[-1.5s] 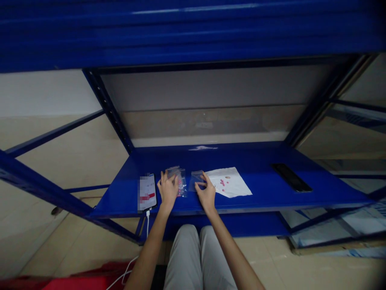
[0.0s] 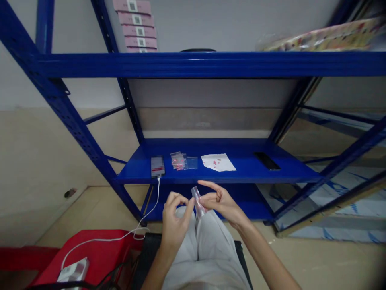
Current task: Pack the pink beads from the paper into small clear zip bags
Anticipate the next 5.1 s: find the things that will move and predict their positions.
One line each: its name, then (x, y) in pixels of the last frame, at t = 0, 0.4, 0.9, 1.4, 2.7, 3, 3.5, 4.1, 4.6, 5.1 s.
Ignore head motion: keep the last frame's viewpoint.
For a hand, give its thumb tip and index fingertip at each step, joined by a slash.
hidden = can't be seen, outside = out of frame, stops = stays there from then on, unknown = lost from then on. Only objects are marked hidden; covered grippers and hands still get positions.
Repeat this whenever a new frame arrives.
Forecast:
small clear zip bag: (198, 201) (200, 200) (198, 202) (200, 211) (212, 186) (214, 176) (225, 155) (221, 157) stops
left hand: (191, 200)/(188, 207) (201, 205)/(199, 217) (199, 207)/(197, 217) (201, 208)/(200, 221) (208, 185)/(208, 189) (210, 173)/(209, 178) (212, 162)/(213, 160) (217, 165)/(219, 158) stops
right hand: (201, 202)/(198, 184) (200, 217)/(203, 194) (200, 218)/(204, 196) (203, 218)/(215, 204) (215, 187)/(218, 180) (220, 177)/(216, 173) (229, 157)/(231, 157) stops

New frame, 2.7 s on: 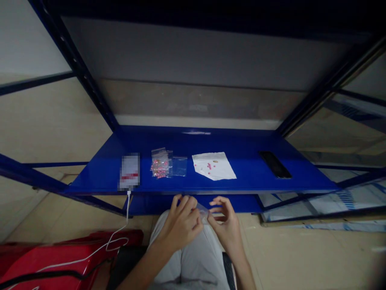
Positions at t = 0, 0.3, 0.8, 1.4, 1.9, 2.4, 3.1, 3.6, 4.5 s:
small clear zip bag: (203, 213) (206, 201) (225, 158) (219, 159) (217, 161) (216, 159) (219, 158) stops
left hand: (196, 214)/(197, 222) (202, 200)/(199, 211) (205, 171)/(207, 168) (212, 172)/(216, 162) (213, 171)/(215, 163) (215, 174)/(216, 164) (214, 175)/(217, 162) (213, 175)/(218, 163) (212, 170)/(217, 163)
right hand: (207, 213)/(213, 202) (216, 204)/(211, 191) (230, 163)/(231, 159) (225, 162)/(226, 158) (228, 160)/(226, 158) (227, 161)/(228, 159) (232, 160)/(235, 157) (232, 159)/(232, 156) (231, 161)/(236, 156)

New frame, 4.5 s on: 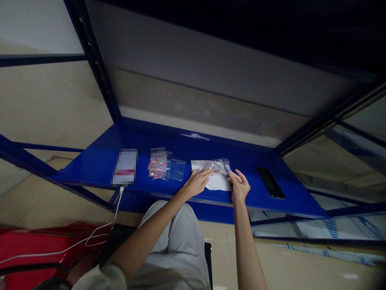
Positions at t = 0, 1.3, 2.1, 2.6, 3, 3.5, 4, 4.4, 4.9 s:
small clear zip bag: (219, 168) (217, 169) (223, 168) (215, 168) (213, 169) (214, 171) (214, 171) (215, 175) (193, 182)
left hand: (209, 179)/(215, 172) (208, 180)/(215, 174) (205, 177)/(212, 171) (207, 178)/(213, 171) (205, 175)/(209, 166) (204, 173)/(207, 168) (202, 174)/(206, 168) (206, 179)/(215, 174) (190, 179)/(191, 178)
right hand: (229, 173)/(235, 169) (221, 175)/(226, 169) (227, 173)/(231, 168) (218, 175)/(222, 169) (221, 173)/(222, 169) (222, 173)/(222, 170) (224, 174)/(224, 170) (222, 175)/(227, 165) (233, 172)/(229, 168)

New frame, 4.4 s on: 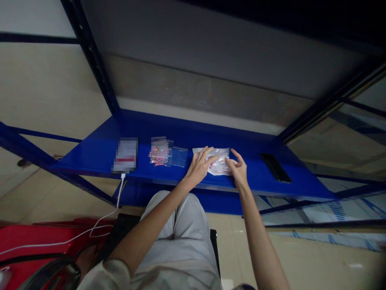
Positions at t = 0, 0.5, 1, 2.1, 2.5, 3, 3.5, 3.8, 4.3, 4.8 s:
small clear zip bag: (218, 160) (196, 164) (191, 163) (192, 179) (192, 176) (194, 179) (192, 190) (189, 229) (171, 226) (181, 159)
left hand: (210, 163)/(219, 158) (193, 161)/(194, 161) (188, 159)/(191, 156) (190, 165)/(188, 169) (194, 164)/(194, 166) (196, 166)/(195, 168) (190, 180)/(189, 185) (177, 220)/(186, 222) (162, 220)/(169, 222) (163, 150)/(165, 146)
right hand: (226, 159)/(230, 149) (238, 155)/(233, 153) (203, 160)/(200, 157) (198, 167)/(197, 169) (201, 167)/(199, 167) (200, 168)/(199, 171) (197, 180)/(196, 182) (192, 222)/(197, 230) (177, 226)/(173, 222) (186, 147)/(186, 148)

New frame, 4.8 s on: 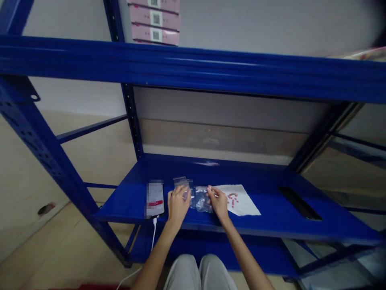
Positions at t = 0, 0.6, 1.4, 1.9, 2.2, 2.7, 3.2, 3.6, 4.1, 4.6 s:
small clear zip bag: (203, 199) (196, 197) (200, 195) stops
small clear zip bag: (181, 186) (186, 189) (206, 205) (198, 214) (201, 211) (202, 234) (207, 246) (213, 273) outside (223, 281)
left hand: (190, 192)/(190, 187) (182, 187)/(186, 182) (201, 210)/(209, 208) (200, 205)/(193, 197) (197, 204)/(198, 203) (197, 222)/(199, 223) (204, 254)/(203, 266) outside outside outside
right hand: (208, 188)/(207, 188) (203, 188)/(200, 190) (217, 200)/(214, 200) (209, 214)/(207, 212) (210, 208)/(208, 203) (208, 230)/(204, 220) (205, 263)/(209, 235) outside/(219, 258) outside/(244, 270) outside/(239, 263)

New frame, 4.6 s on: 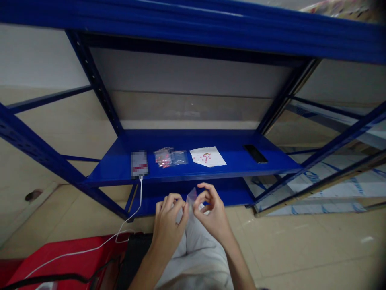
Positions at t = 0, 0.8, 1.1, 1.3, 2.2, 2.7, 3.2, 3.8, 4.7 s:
small clear zip bag: (191, 201) (204, 166) (211, 151) (212, 153) (212, 153) (212, 152) (212, 151) stops
left hand: (184, 206)/(186, 211) (199, 160)/(201, 167) (200, 150)/(201, 151) (206, 154)/(205, 155) (204, 156)/(204, 157) (205, 156)/(205, 157) (206, 156)/(206, 158) stops
right hand: (194, 206)/(199, 186) (210, 167)/(205, 165) (218, 153)/(219, 151) (216, 152)/(218, 150) (219, 153)/(219, 153) (218, 154)/(220, 152) (220, 153)/(222, 150) (219, 153)/(223, 149) (214, 155)/(213, 154)

